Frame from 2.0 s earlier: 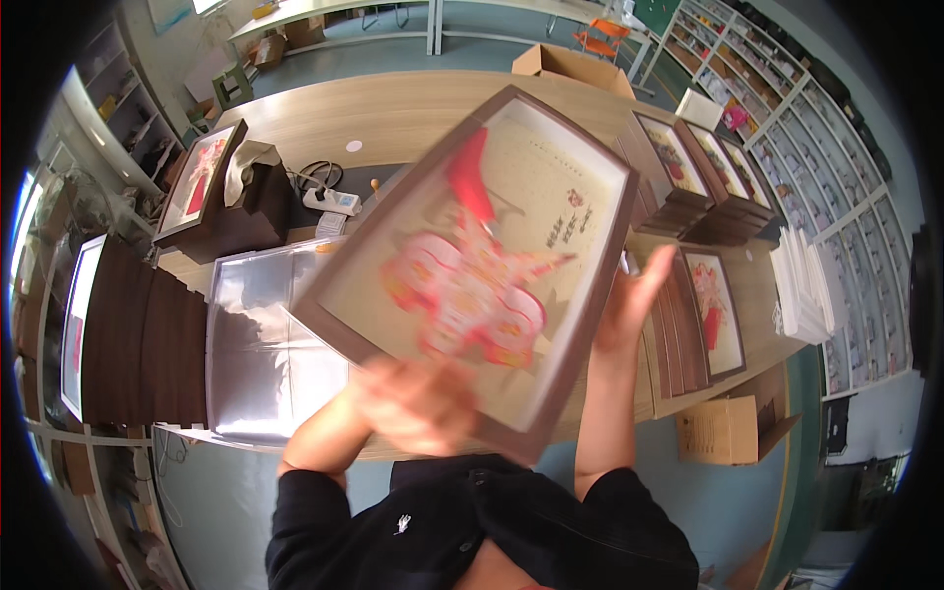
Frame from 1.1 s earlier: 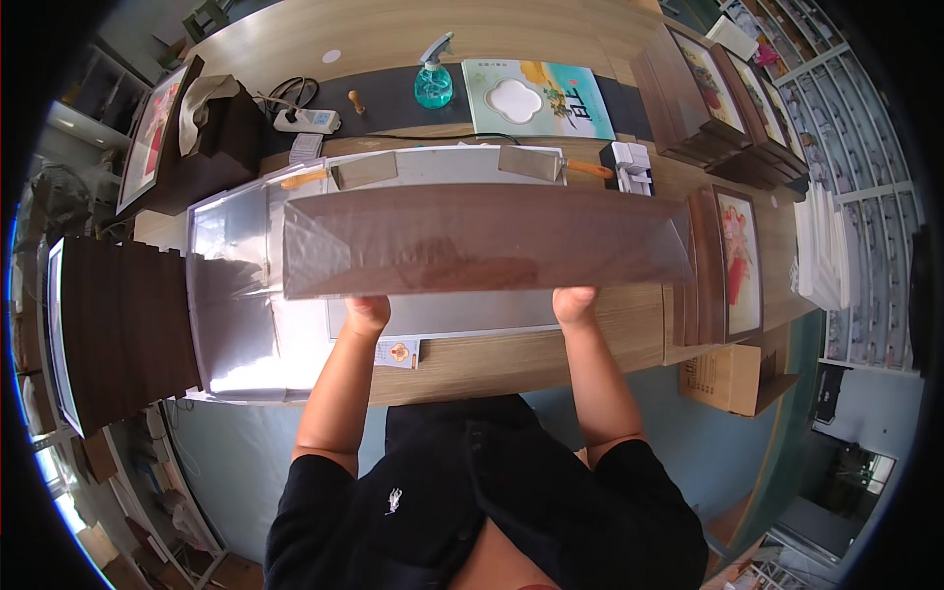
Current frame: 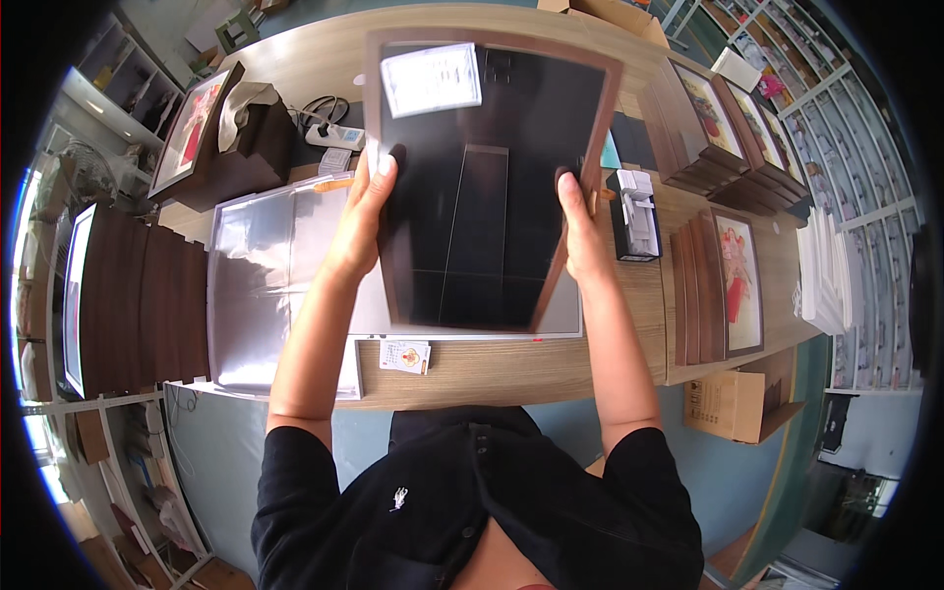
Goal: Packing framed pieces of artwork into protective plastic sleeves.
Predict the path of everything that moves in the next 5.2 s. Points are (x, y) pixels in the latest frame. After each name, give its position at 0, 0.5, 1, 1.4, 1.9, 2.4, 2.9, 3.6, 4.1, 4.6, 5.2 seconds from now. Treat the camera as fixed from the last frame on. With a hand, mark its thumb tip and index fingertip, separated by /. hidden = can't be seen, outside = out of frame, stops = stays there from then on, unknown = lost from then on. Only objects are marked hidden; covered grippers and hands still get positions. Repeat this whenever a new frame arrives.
brown framed kite artwork in plastic wrap: (482, 184) (479, 186) (479, 174) (627, 235) (605, 318) (565, 365) (516, 376) (489, 319) (497, 297) (553, 325) (649, 443)
left hand: (387, 165)/(386, 148) (406, 250)/(403, 252) (397, 231)/(405, 219) (504, 336)/(462, 235) (434, 424)/(434, 417) (419, 452)/(418, 437) (456, 405)/(469, 373) (462, 364)/(472, 360) (467, 346)/(472, 348) (438, 409)/(417, 349) (491, 413)/(524, 399)
right hand: (565, 177)/(572, 155) (551, 250)/(547, 248) (553, 231)/(548, 229) (677, 229)/(640, 181) (648, 282)/(618, 237) (673, 363)/(644, 296) (569, 353)/(601, 308) (492, 255)/(520, 204) (494, 232)/(521, 182) (682, 337)/(676, 293) (681, 391)/(666, 364)

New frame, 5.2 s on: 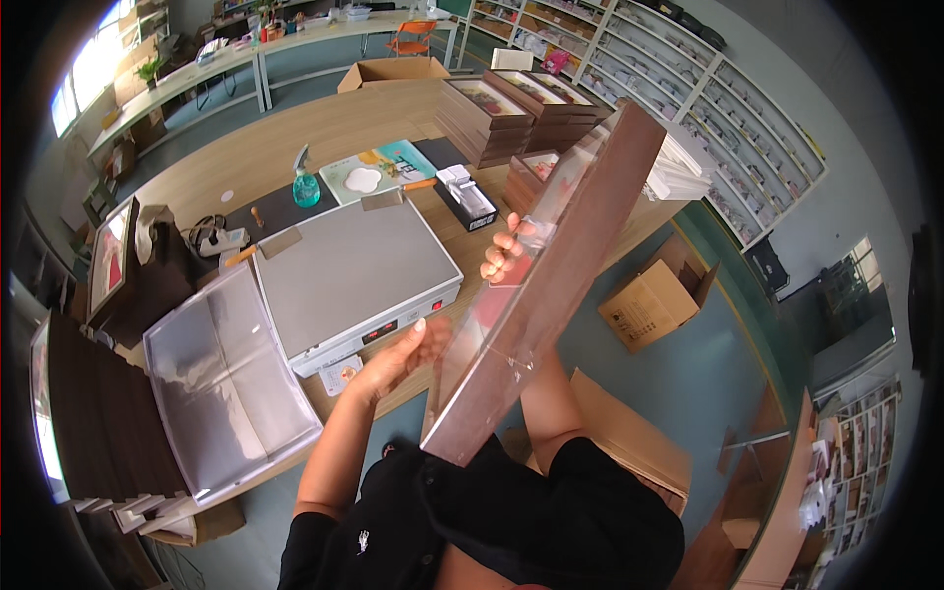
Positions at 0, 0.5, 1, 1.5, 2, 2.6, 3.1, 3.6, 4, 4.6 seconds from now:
brown framed kite artwork in plastic wrap: (543, 273) (580, 209) (579, 189) (616, 153) (581, 180) (570, 201) (575, 195) (575, 185) stops
left hand: (419, 326)/(444, 323) (535, 260)/(528, 256) (571, 222)/(546, 220) (615, 199)/(601, 157) (578, 199)/(551, 197) (570, 219)/(542, 221) (569, 221)/(543, 223) (380, 325)/(347, 317) unknown
right hand: (543, 236)/(511, 217) (647, 223)/(619, 214) (606, 184)/(598, 191) (635, 164)/(615, 157) (612, 173)/(602, 176) (591, 186)/(583, 197) (597, 180)/(591, 191) (610, 147)/(608, 142) (187, 248)/(185, 249) (64, 294)/(78, 292)

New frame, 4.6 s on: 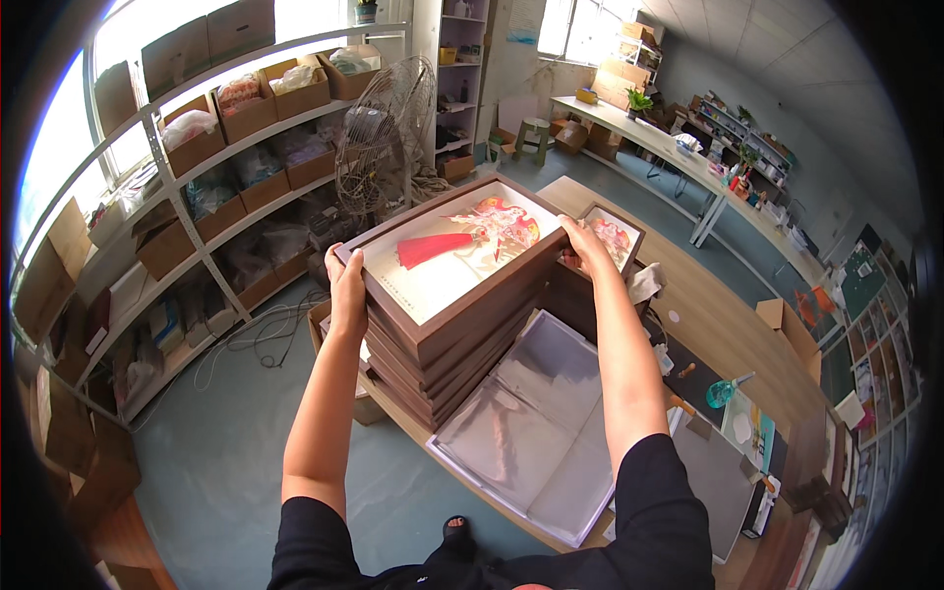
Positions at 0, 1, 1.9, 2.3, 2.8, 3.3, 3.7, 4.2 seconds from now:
brown framed kite artwork with red tassel: (454, 248) (727, 353) (586, 407) stops
left hand: (355, 252)/(344, 242) (540, 417)/(529, 374) (546, 433)/(568, 370) (557, 439)/(578, 394) (558, 440)/(563, 420) (560, 440)/(568, 418) stops
right hand: (558, 214)/(560, 228) (814, 385)/(807, 335) (544, 419)/(558, 400) (599, 413)/(609, 431) (644, 384)/(648, 377) (648, 383)/(656, 372) (657, 377)/(660, 372) (660, 376)/(657, 368)

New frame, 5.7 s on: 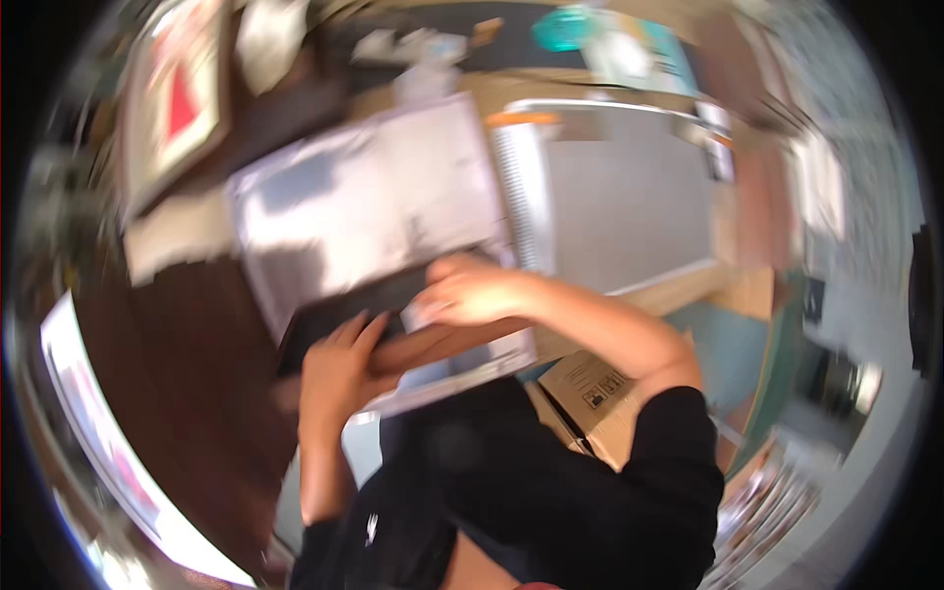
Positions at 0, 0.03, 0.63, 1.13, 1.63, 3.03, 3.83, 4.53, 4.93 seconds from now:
brown framed kite artwork with red tassel: (401, 332) (400, 329) hidden hidden hidden (377, 323) (384, 323) (377, 302) (373, 299)
small white printed label card: (416, 316) (410, 319) hidden hidden hidden (424, 288) (425, 287) (416, 260) (408, 255)
left hand: (388, 379)/(380, 320) (384, 376)/(377, 317) (469, 293)/(495, 257) (477, 304)/(498, 278) (462, 317)/(475, 299) (417, 345)/(410, 306) (414, 352)/(408, 312) (400, 323)/(395, 291) (404, 314)/(396, 264)

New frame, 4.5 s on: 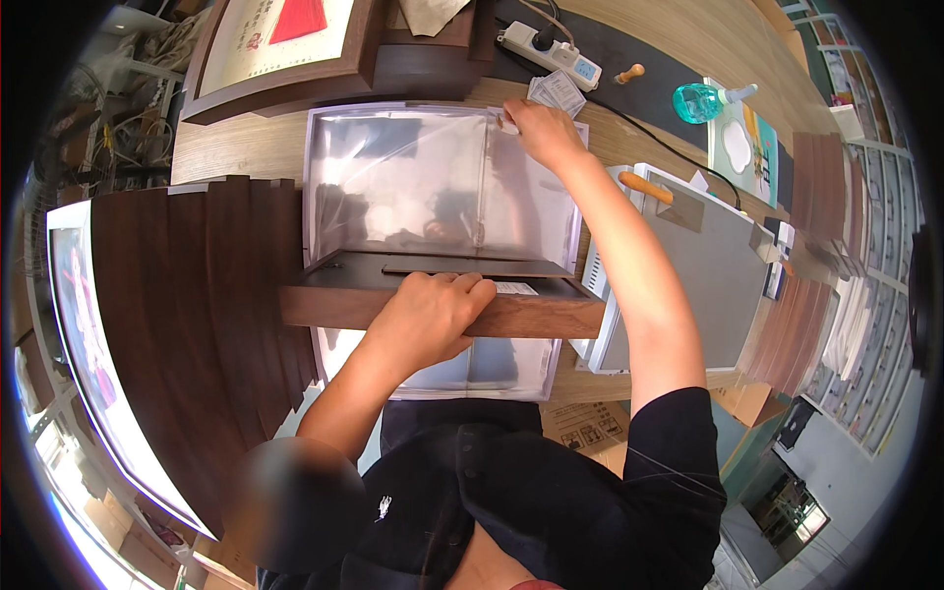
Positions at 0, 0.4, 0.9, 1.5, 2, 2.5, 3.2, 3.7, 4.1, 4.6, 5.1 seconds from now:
clear plastic sleeve: (443, 214) (439, 213) (444, 251) (440, 243) (443, 265) (444, 266) (447, 255) (444, 272) (445, 272) (446, 264) (448, 255)
left hand: (458, 330)/(470, 299) (467, 324)/(485, 275) (443, 308)/(428, 271) (313, 303)/(316, 275) (411, 339)/(411, 291) (414, 338)/(417, 290) unknown
right hand: (523, 123)/(513, 117) (529, 187)/(524, 177) (536, 307)/(531, 294) (549, 313)/(541, 281) (543, 335)/(536, 315) (474, 391)/(471, 387) (466, 387)/(464, 385) (462, 380)/(476, 380) (467, 372)/(469, 369) (485, 326)/(490, 320) (508, 322)/(515, 312)

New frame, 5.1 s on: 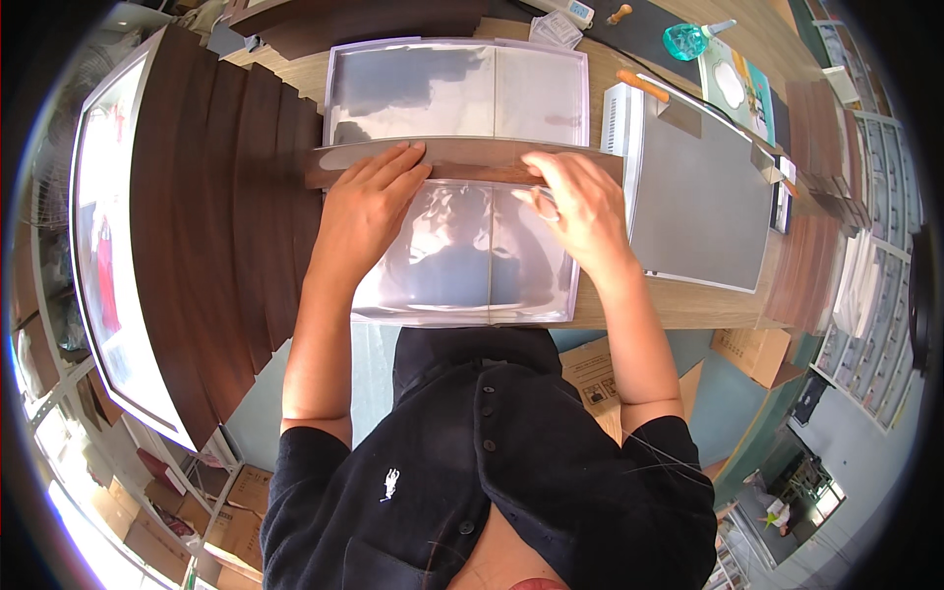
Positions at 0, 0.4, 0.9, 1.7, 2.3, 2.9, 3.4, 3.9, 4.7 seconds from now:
clear plastic sleeve: (463, 177) (471, 171) (473, 182) (468, 176) (467, 165) (471, 163) (461, 168) (466, 163) (470, 156)
left hand: (410, 184)/(422, 164) (379, 188)/(379, 177) (377, 201)/(369, 196) (419, 236)/(401, 164) (441, 201)/(411, 163) (428, 191)/(445, 161) (313, 197)/(310, 190) (461, 286)/(457, 263) (470, 170)/(464, 121)
right hand: (531, 187)/(537, 170) (581, 186)/(583, 180) (574, 228)/(581, 210) (555, 213)/(558, 203) (552, 164)/(557, 157) (548, 163)/(556, 156) (553, 170)/(561, 163) (551, 160)/(560, 157) (548, 155)/(560, 154)

